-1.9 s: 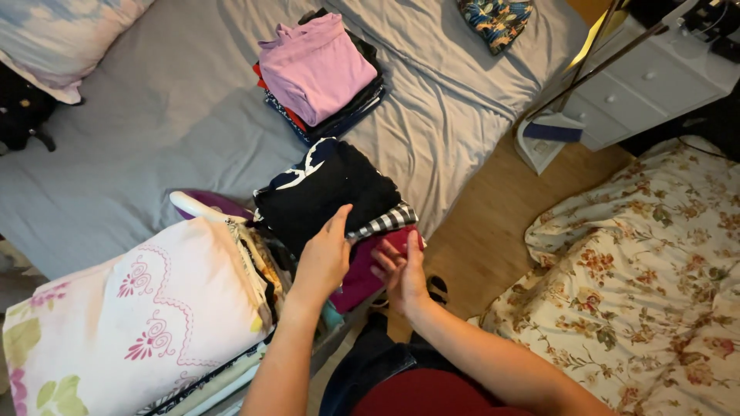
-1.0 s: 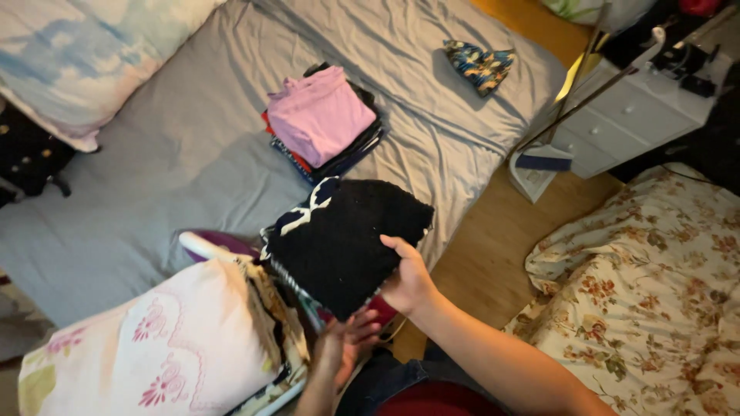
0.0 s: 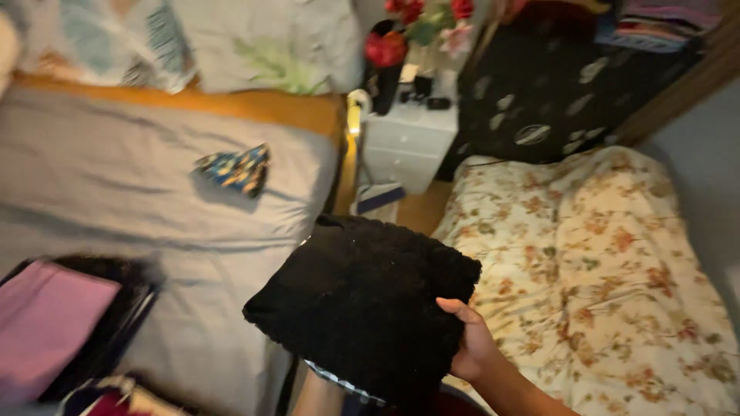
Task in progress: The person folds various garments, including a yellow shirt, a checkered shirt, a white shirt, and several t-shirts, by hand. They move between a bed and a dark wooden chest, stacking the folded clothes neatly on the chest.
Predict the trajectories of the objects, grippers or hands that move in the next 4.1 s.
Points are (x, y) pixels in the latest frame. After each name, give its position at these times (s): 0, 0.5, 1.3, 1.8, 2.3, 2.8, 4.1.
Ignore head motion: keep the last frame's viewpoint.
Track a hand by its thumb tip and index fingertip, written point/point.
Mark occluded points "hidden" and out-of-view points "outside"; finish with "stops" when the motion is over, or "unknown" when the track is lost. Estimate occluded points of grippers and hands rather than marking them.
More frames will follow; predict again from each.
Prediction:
folded black top with checkered garment: (364, 303) (425, 222) (497, 68) outside outside outside outside
left hand: (345, 323)/(369, 316) (385, 242)/(408, 244) (410, 101)/(431, 109) outside outside outside (587, 17)/outside
right hand: (444, 297)/(448, 315) (496, 217)/(483, 222) (564, 74)/(541, 68) outside (632, 2)/outside (646, 16)/(637, 20) (600, 3)/outside

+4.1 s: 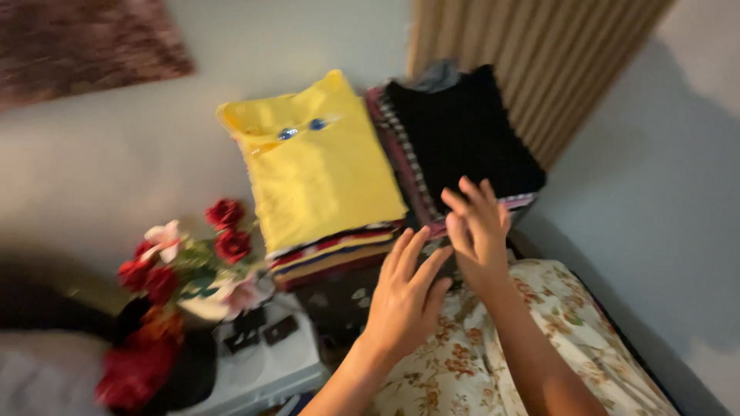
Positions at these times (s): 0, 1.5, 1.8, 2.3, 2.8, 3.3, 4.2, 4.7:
left hand: (445, 283)/(443, 247) outside outside outside outside outside outside outside
right hand: (451, 219)/(448, 195) outside outside outside outside outside outside outside

